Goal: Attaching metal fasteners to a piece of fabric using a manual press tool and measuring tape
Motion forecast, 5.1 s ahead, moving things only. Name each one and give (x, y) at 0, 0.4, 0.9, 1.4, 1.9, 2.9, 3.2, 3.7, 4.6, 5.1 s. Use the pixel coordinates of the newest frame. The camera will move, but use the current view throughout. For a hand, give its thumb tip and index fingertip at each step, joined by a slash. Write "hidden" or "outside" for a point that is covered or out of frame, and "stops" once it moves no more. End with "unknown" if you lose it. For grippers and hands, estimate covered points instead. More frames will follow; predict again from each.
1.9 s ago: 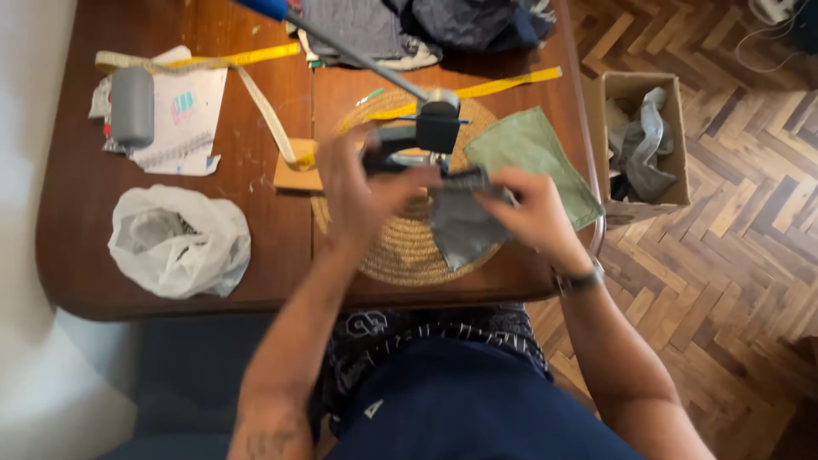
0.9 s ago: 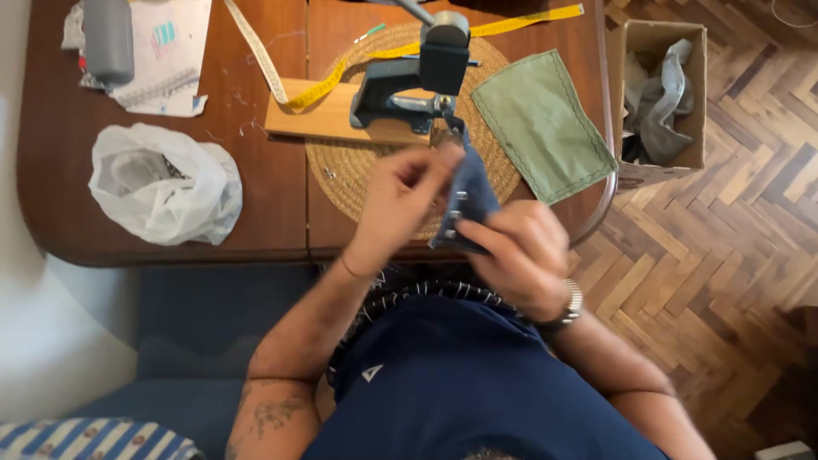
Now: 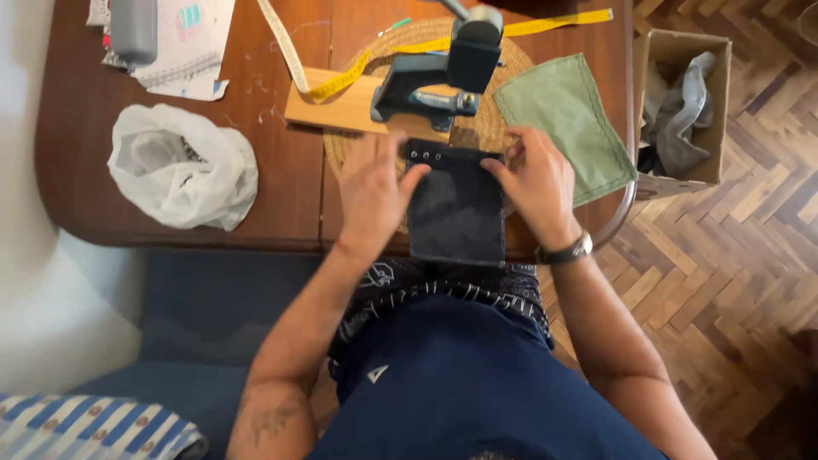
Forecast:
yellow and white measuring tape: (339, 84) (339, 84) (339, 84) (339, 84) (339, 84) (352, 78) (389, 52) (510, 115) stops
left hand: (430, 167)/(411, 143) (443, 207)/(439, 156) (444, 222)/(406, 146) (343, 184)/(326, 164) (442, 232)/(437, 200) (447, 202)/(442, 183) (451, 224)/(448, 207) (463, 182)/(444, 149) (445, 179)/(434, 170) (444, 181)/(436, 161)
right hand: (483, 159)/(504, 133) (468, 202)/(475, 153) (469, 208)/(482, 148) (494, 198)/(510, 161) (476, 198)/(479, 166) (620, 32)/(637, 49) (638, 109)/(614, 97) (474, 177)/(483, 186) (458, 167)/(465, 155) (453, 165)/(468, 154)

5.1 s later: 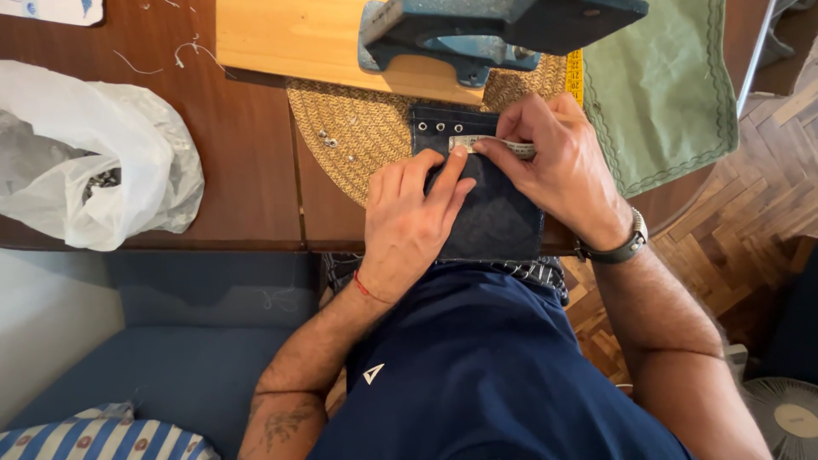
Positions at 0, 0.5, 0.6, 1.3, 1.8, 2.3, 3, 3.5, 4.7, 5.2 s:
yellow and white measuring tape: (575, 74) (574, 75) (564, 74) (553, 77) (550, 78) (551, 89) (551, 84) (552, 94) (545, 72) (551, 70)
green-handled seam ripper: outside outside outside outside outside outside outside hidden (491, 134) (498, 129)
left hand: (472, 181)/(462, 151) (471, 179)/(460, 142) (471, 179)/(457, 141) (464, 187)/(471, 146) (458, 193)/(477, 145) (489, 212)/(469, 163) (494, 217)/(473, 151) (493, 216)/(476, 152) (496, 207)/(471, 148) (494, 206)/(472, 146)
right hand: (483, 145)/(507, 132) (500, 143)/(514, 123) (513, 142)/(533, 124) (520, 144)/(538, 139) (526, 145)/(543, 131) (475, 167)/(469, 145) outside outside (493, 134)/(494, 127) (504, 134)/(507, 128)

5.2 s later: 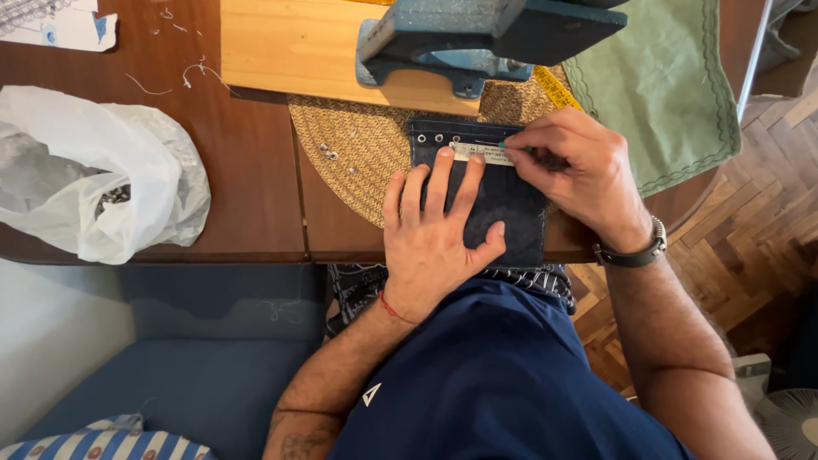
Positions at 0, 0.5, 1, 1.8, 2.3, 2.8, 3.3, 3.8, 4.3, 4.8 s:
dark denim piece with eyelets: (493, 198) (493, 198) (484, 205) (484, 202) (483, 202) (487, 202) (485, 193) (479, 219) (439, 203) (504, 205)
yellow and white measuring tape: (552, 87) (555, 87) (552, 86) (539, 83) (539, 87) (542, 83) (556, 90) (336, 3) stops
green-handled seam ripper: (501, 144) (497, 141) (500, 143) (504, 142) (501, 144) (513, 142) outside (604, 12) stops
small metal eyelet: (331, 155) (331, 155) (331, 155) (331, 155) (331, 155) (331, 155) (331, 155) (331, 155) (338, 171) (349, 194)
left hand: (500, 219)/(476, 161) (499, 214)/(474, 161) (459, 138)/(434, 146) (469, 140)/(430, 114) (471, 138)/(436, 112) (465, 140)/(431, 108) (461, 148)/(427, 101) (444, 166)/(457, 145) (329, 173)/(328, 173) (348, 214)/(340, 212)
right hand: (508, 148)/(511, 142) (505, 146)/(501, 135) (505, 144)/(506, 134) (503, 144)/(508, 137) (501, 143)/(503, 136) (517, 142)/(520, 132) outside (482, 156)/(477, 141) (460, 135)/(454, 118) (535, 151)/(515, 122)

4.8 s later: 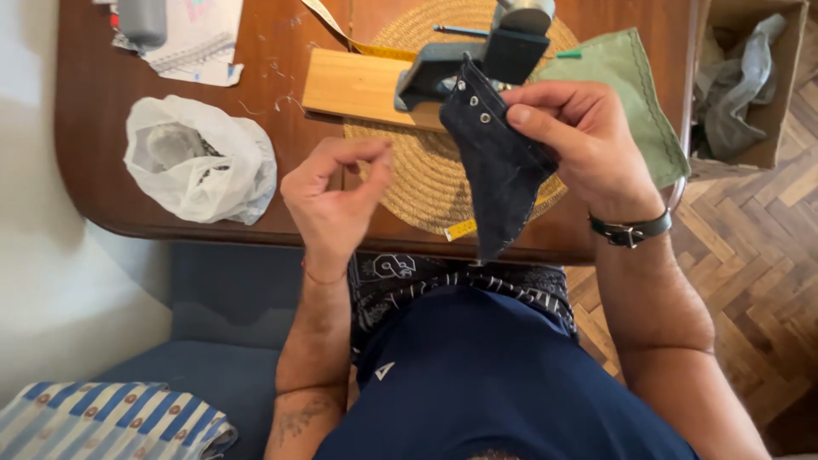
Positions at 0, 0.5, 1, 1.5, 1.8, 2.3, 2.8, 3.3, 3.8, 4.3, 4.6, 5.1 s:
dark denim piece with eyelets: (496, 164) (490, 190) (481, 201) (471, 198) (467, 197) (464, 227) (495, 259) (490, 239) (479, 233) (523, 251) (520, 306) (514, 239)
small metal eyelet: (387, 149) (488, 186) hidden hidden hidden hidden hidden hidden hidden hidden hidden hidden
left hand: (386, 153)/(382, 144) (492, 190)/(482, 182) (490, 192)/(443, 177) (488, 190)/(470, 186) (490, 201)/(470, 190) (490, 231)/(473, 216) (453, 304)/(508, 280) (500, 306)/(532, 298) (507, 314)/(529, 299) (463, 344)/(498, 292) (531, 306)/(534, 251) (514, 236)/(489, 229)
right hand: (512, 112)/(499, 97) (497, 161)/(488, 149) (492, 176)/(483, 166) (489, 176)/(489, 167) (498, 191)/(491, 169) (485, 223)/(485, 213) (537, 292)/(531, 279) (550, 295)/(541, 291) (536, 294)/(527, 272) (554, 266)/(550, 267) (539, 267)/(543, 280) (588, 224)/(521, 216)

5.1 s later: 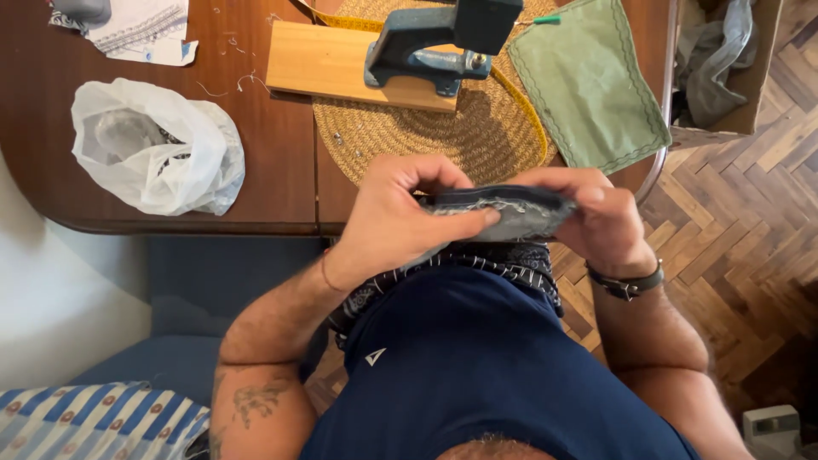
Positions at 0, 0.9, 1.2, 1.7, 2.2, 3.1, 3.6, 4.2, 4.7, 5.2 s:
dark denim piece with eyelets: (496, 215) (487, 176) (494, 126) (492, 118) (484, 124) (486, 124) (493, 131) (492, 120) (481, 130) (481, 130)
manual lever press: (447, 33) (447, 33) (447, 33) (447, 33) (447, 33) (447, 33) (454, 30) (465, 26) (470, 30) (471, 20)
left hand: (496, 212)/(469, 206) (482, 137)/(480, 137) (474, 63)/(475, 64) (475, 50)/(472, 54) (467, 63)/(442, 60) (490, 67)/(464, 56) (493, 70)/(471, 61) (489, 68)/(465, 62) (486, 84)/(450, 81) (508, 50)/(437, 55)
right hand: (572, 196)/(504, 191) (477, 127)/(492, 135) (486, 53)/(498, 57) (488, 35)/(497, 44) (491, 42)/(503, 18) unknown

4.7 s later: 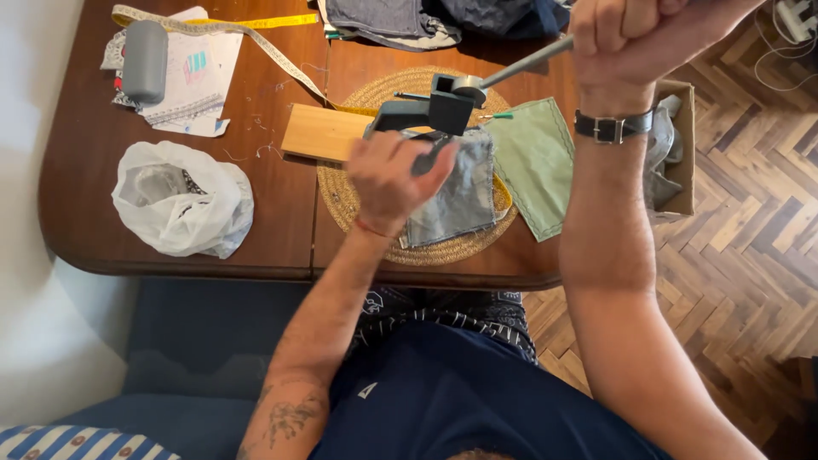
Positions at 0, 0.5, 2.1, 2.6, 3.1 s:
left hand: (452, 150)/(426, 149) (467, 127)/(416, 131) (473, 115)/(413, 122) (474, 115)/(410, 122) (435, 185)/(452, 174)

